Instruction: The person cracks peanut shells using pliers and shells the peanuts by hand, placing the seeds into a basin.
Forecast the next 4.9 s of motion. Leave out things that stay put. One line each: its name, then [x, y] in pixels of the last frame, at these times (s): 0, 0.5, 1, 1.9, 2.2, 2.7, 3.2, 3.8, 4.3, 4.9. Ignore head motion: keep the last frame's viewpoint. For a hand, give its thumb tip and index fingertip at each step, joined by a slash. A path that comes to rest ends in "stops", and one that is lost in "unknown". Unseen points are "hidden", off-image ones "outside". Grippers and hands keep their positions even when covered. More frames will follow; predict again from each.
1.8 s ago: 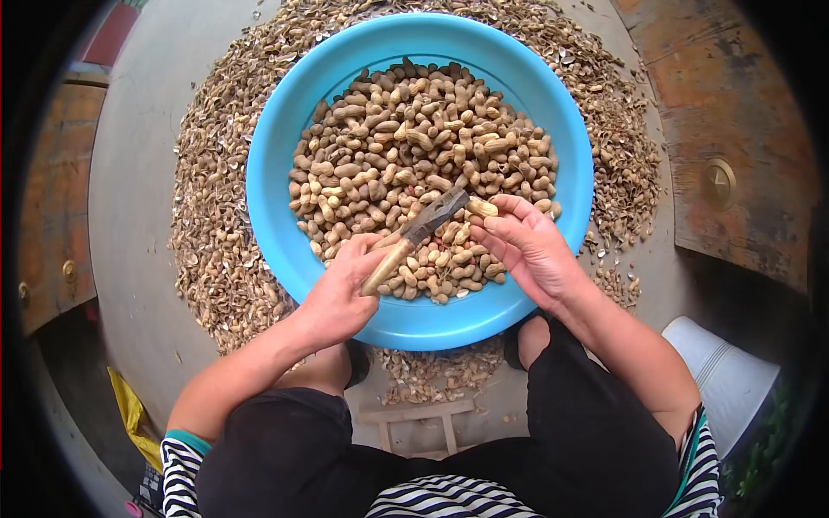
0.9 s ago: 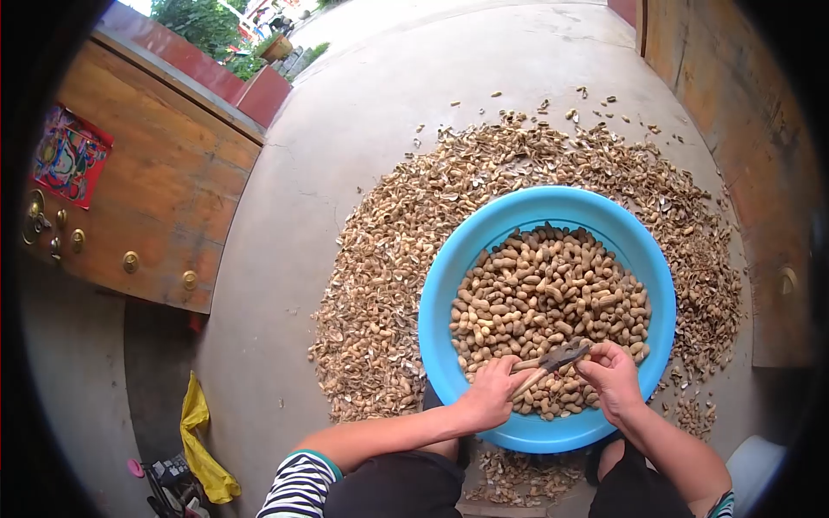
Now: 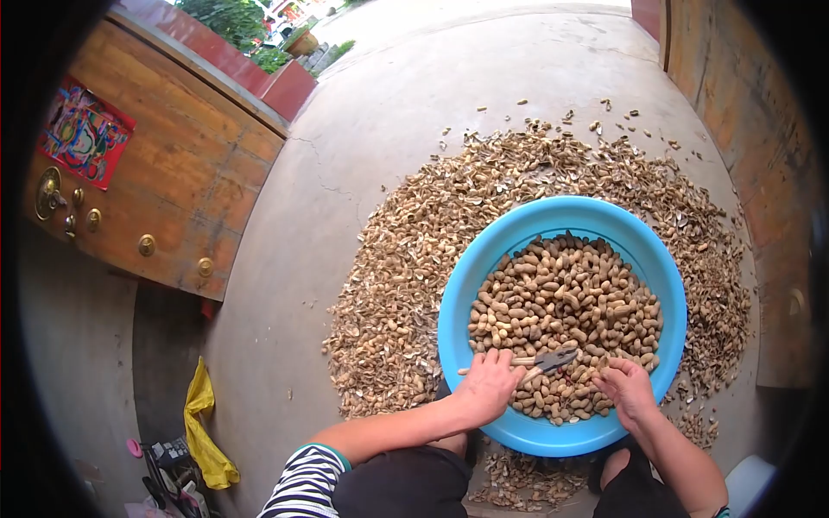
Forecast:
pliers with tan handles: [534, 364] [513, 354] [502, 353] stops
peanut in shell: [601, 368] [603, 366] [579, 370] [563, 374] [563, 370] [568, 365] [568, 374] [562, 376] [515, 369] [507, 366]
left hand: [502, 388]/[520, 370] [484, 370]/[488, 362] [543, 374]/[542, 358] [562, 381]/[558, 377] [562, 377]/[561, 379] [556, 363]/[561, 368] [569, 376]/[571, 375] [562, 366]/[561, 383] [511, 352]/[516, 371] [487, 364]/[510, 359]
right hand: [606, 370]/[604, 361] [602, 373]/[599, 368] [584, 376]/[583, 368] [567, 381]/[564, 372] [569, 376]/[565, 371] [582, 364]/[574, 366] [574, 371]/[557, 382] [569, 372]/[551, 388] [515, 369]/[504, 388] [507, 367]/[499, 374]

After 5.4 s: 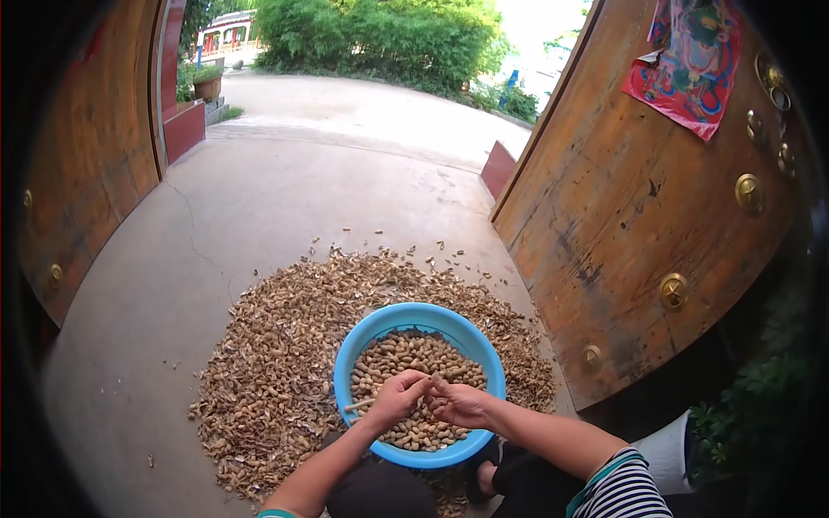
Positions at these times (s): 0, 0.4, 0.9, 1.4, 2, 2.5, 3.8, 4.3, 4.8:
pliers with tan handles: [365, 405] [365, 405] [365, 405] [365, 405] [365, 405] [365, 405] [365, 405] [387, 410] [381, 390]
peanut in shell: [433, 381] [441, 383] [450, 365] [453, 349] [426, 365] hidden hidden hidden hidden
left hand: [429, 380]/[435, 385] [441, 389]/[444, 389] [453, 367]/[451, 379] [450, 343]/[455, 358] [426, 353]/[431, 365] [428, 365]/[421, 365] [346, 378]/[346, 368] [370, 416]/[382, 394] [393, 405]/[390, 392]
right hand: [433, 375]/[424, 389] [441, 381]/[436, 391] [455, 363]/[450, 375] [453, 346]/[450, 353] [429, 369]/[424, 370] [425, 391]/[421, 394] [441, 401]/[443, 398] [434, 404]/[438, 400] [444, 389]/[436, 389]

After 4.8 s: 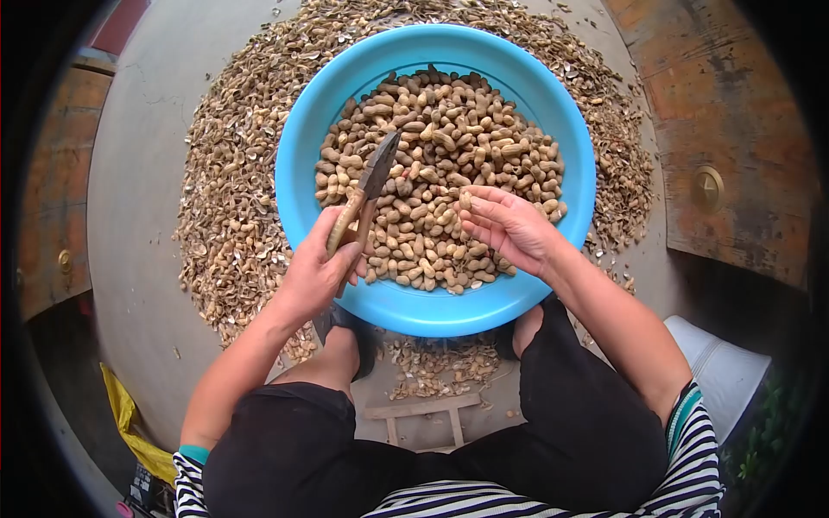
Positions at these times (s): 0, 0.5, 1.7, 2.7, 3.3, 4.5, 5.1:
pliers with tan handles: [361, 197] [336, 181] [399, 237] [379, 218] [391, 226] [397, 241] [400, 245]
peanut in shell: hidden hidden hidden [460, 181] [444, 189] [446, 205] [450, 205]
left hand: [361, 245]/[362, 213] [344, 244]/[334, 218] [354, 275]/[393, 241] [370, 284]/[385, 245] [358, 285]/[386, 240] [355, 286]/[389, 244] [361, 287]/[392, 249]
right hand: [475, 198]/[463, 191] [477, 203]/[466, 198] [468, 210]/[461, 206] [474, 194]/[475, 184] [453, 187]/[447, 188] [451, 216]/[452, 212] [454, 218]/[455, 212]

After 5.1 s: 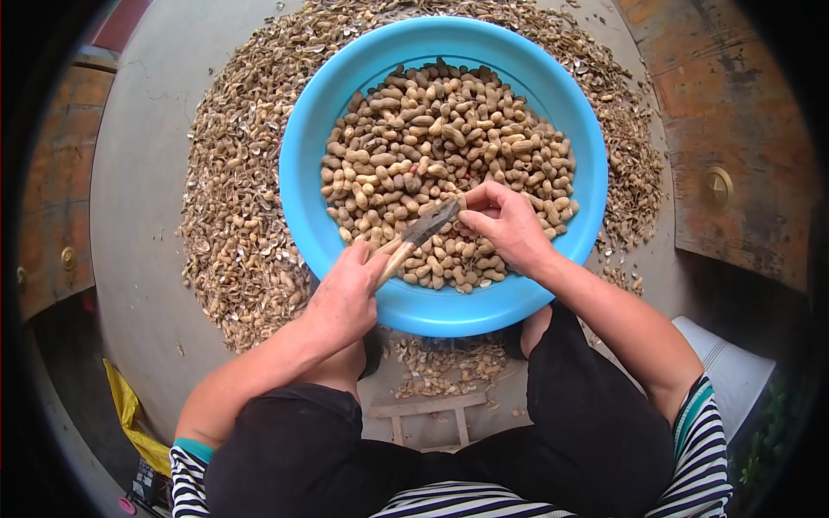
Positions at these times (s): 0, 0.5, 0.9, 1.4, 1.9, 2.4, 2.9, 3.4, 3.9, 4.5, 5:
peanut in shell: [460, 202] [462, 206] [466, 209] [465, 218] [467, 219] hidden hidden hidden hidden hidden hidden
left hand: [368, 287]/[400, 247] [368, 280]/[403, 244] [370, 292]/[405, 253] [370, 285]/[399, 258] [370, 309]/[399, 294] [376, 295]/[399, 263] [362, 286]/[400, 235] [370, 278]/[403, 239] [364, 292]/[395, 253] stops
right hand: [464, 216]/[465, 209] [468, 218]/[467, 212] [471, 220]/[468, 213] [473, 229]/[470, 222] [475, 226]/[468, 220] [469, 205]/[473, 189] [466, 200]/[451, 188] [464, 212]/[447, 202] [472, 213]/[464, 208] [519, 159]/[516, 156] [480, 190]/[476, 180]

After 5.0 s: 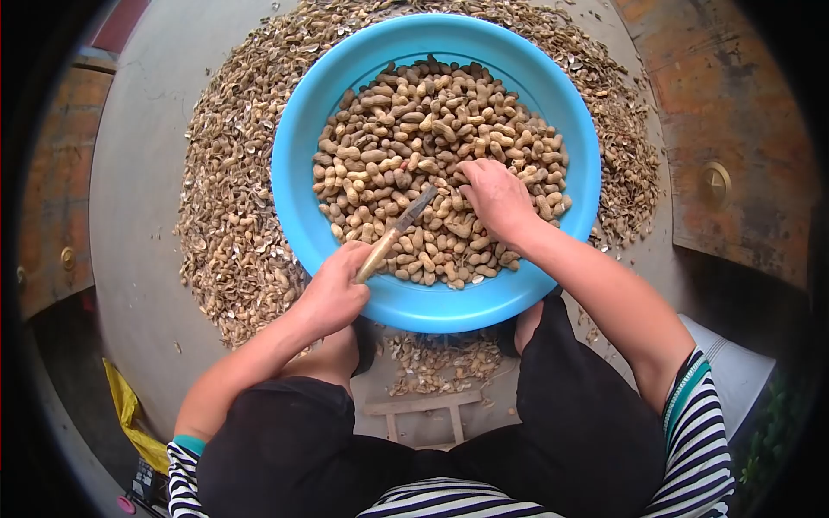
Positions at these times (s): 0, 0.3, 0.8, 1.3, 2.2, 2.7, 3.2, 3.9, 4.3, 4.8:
pliers with tan handles: [392, 233] [388, 232] [392, 233] [408, 233] [408, 243] [386, 227] [397, 234] [405, 230] [408, 237] [409, 255]
peanut in shell: hidden [465, 182] [477, 189] [464, 197] [458, 211] hidden hidden hidden hidden hidden
peanut in shell: hidden hidden hidden hidden hidden hidden [487, 196] [469, 190] [466, 201] [463, 223]
left hand: [357, 287]/[383, 254] [354, 288]/[379, 254] [354, 286]/[380, 251] [368, 281]/[406, 238] [359, 292]/[398, 252] [348, 288]/[377, 252] [356, 292]/[387, 255] [363, 277]/[402, 235] [361, 280]/[403, 238] [373, 306]/[399, 293]
right hand: [471, 186]/[466, 176] [460, 186]/[457, 182] [473, 195]/[463, 180] [461, 212]/[457, 210] [460, 223]/[461, 218] [507, 198]/[505, 185] [495, 188]/[486, 192] [484, 187]/[474, 192] [476, 200]/[469, 201] [471, 215]/[461, 219]

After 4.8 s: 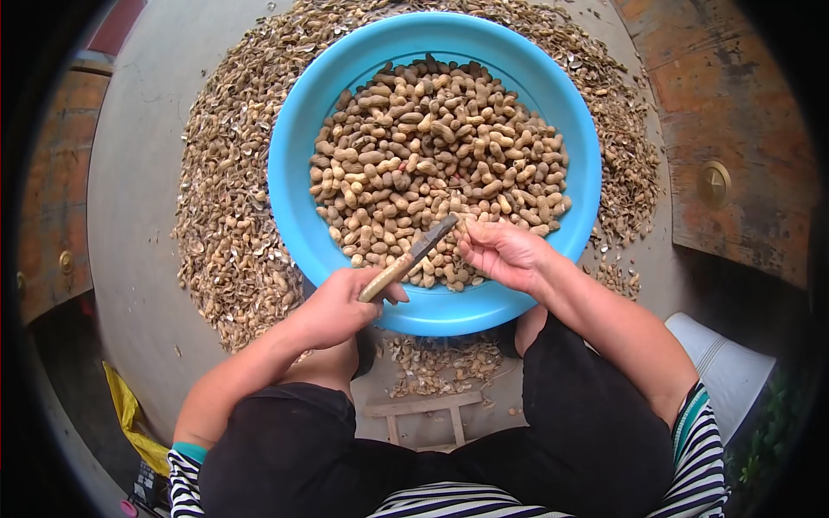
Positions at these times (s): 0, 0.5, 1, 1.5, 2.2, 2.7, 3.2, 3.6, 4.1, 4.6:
pliers with tan handles: [408, 259] [399, 257] [391, 238] [399, 237] [402, 243] [404, 246] [407, 256] [371, 217] [365, 182] [386, 179]
peanut in shell: hidden hidden [477, 184] [465, 193] [457, 204] [457, 204] [457, 216] hidden hidden hidden
peanut in shell: hidden hidden hidden hidden hidden hidden hidden [491, 190] [469, 210] [410, 229]
left hand: [373, 310]/[399, 297] [376, 316]/[404, 293] [356, 303]/[389, 269] [361, 288]/[397, 237] [364, 288]/[401, 243] [360, 289]/[389, 264] [363, 312]/[391, 298] [327, 257]/[343, 239] [338, 229]/[337, 198] [403, 226]/[408, 225]
right hand: [471, 217]/[461, 221] [461, 225]/[457, 229] [481, 187]/[478, 178] [475, 195]/[461, 194] [469, 201]/[460, 202] [468, 208]/[459, 206] [460, 224]/[456, 222] [497, 194]/[496, 188] [479, 212]/[465, 208] [416, 236]/[404, 238]

